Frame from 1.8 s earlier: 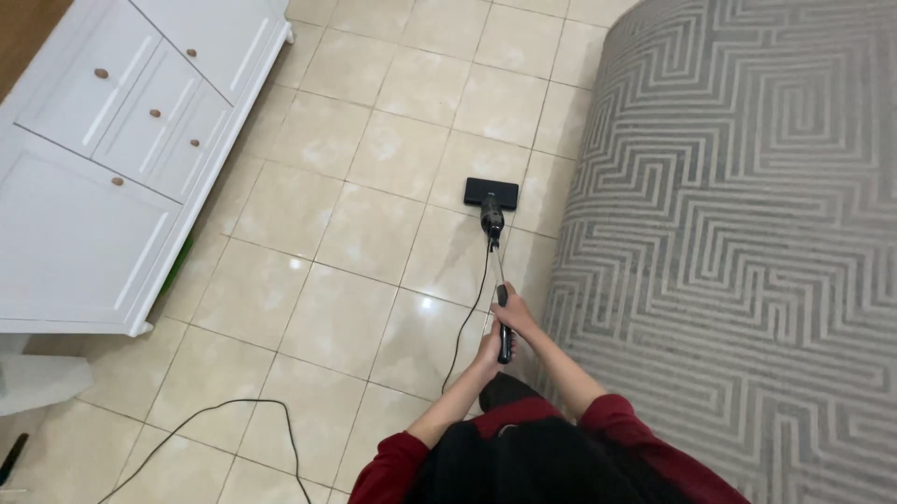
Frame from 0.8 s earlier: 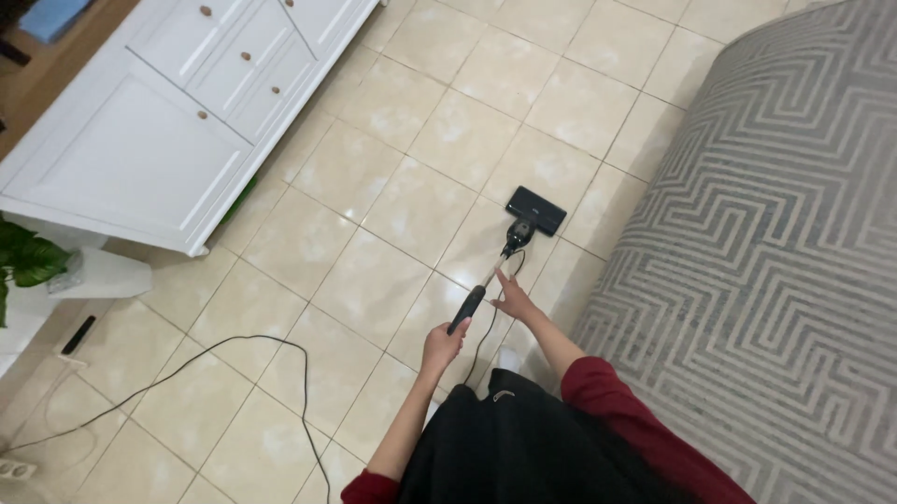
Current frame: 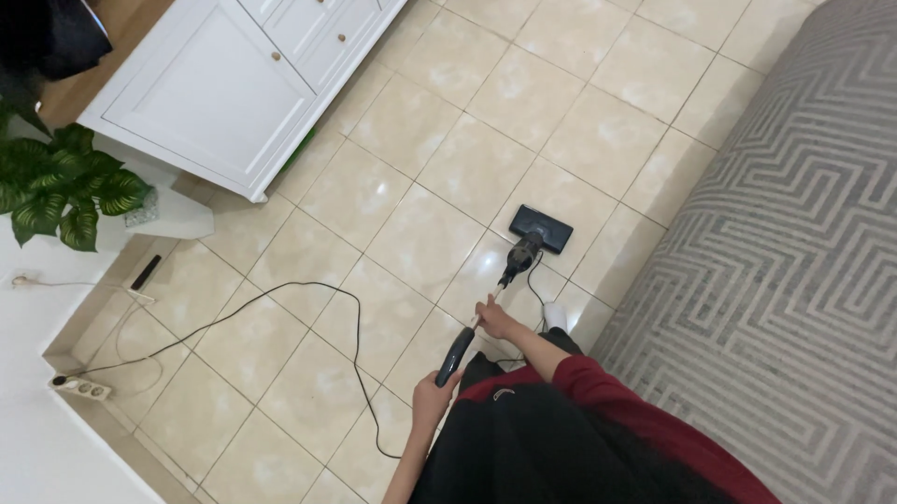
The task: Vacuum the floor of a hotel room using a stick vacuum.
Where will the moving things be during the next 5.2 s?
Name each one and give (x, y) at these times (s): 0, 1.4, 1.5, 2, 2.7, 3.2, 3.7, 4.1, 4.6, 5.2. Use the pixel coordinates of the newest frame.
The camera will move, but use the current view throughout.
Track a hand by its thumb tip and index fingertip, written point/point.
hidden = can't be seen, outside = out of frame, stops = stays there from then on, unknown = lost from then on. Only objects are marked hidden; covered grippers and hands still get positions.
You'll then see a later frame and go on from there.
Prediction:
black corded stick vacuum: (520, 259) (613, 79) (601, 93) (524, 180) (499, 175) (558, 67) (583, 30) (557, 64) (483, 125) (459, 139)
left hand: (460, 372)/(448, 388) (583, 155)/(565, 170) (567, 167)/(550, 181) (473, 267)/(459, 285) (468, 256)/(453, 273) (536, 145)/(522, 162) (567, 88)/(558, 108) (524, 119)/(512, 136) (414, 179)/(410, 198) (393, 184)/(386, 207)
right hand: (476, 324)/(476, 313) (569, 149)/(573, 133) (558, 161)/(559, 145) (477, 253)/(474, 239) (475, 242)/(470, 231) (527, 139)/(528, 129) (555, 103)/(558, 91) (521, 127)/(527, 116) (442, 187)/(441, 172) (425, 195)/(420, 189)

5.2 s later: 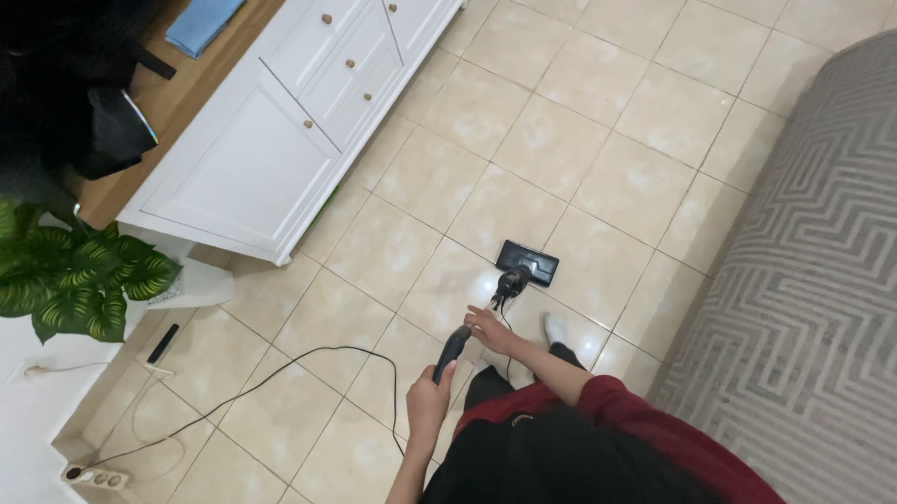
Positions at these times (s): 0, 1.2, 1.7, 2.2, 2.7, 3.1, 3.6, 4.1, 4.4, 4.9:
black corded stick vacuum: (510, 284) (595, 114) (538, 177) (472, 251) (494, 202) (549, 139) (579, 56) (535, 112) (474, 164) (409, 225)
left hand: (453, 363)/(444, 381) (577, 183)/(558, 194) (491, 251)/(473, 258) (423, 336)/(407, 347) (455, 288)/(442, 296) (515, 209)/(519, 223) (558, 118)/(560, 137) (482, 180)/(483, 199) (390, 246)/(390, 267) (314, 329)/(313, 348)
right hand: (472, 332)/(466, 328) (553, 180)/(561, 169) (487, 226)/(492, 223) (430, 303)/(429, 297) (456, 258)/(458, 256) (513, 203)/(513, 202) (545, 129)/(551, 115) (487, 177)/(493, 168) (412, 235)/(418, 217) (354, 312)/(345, 299)

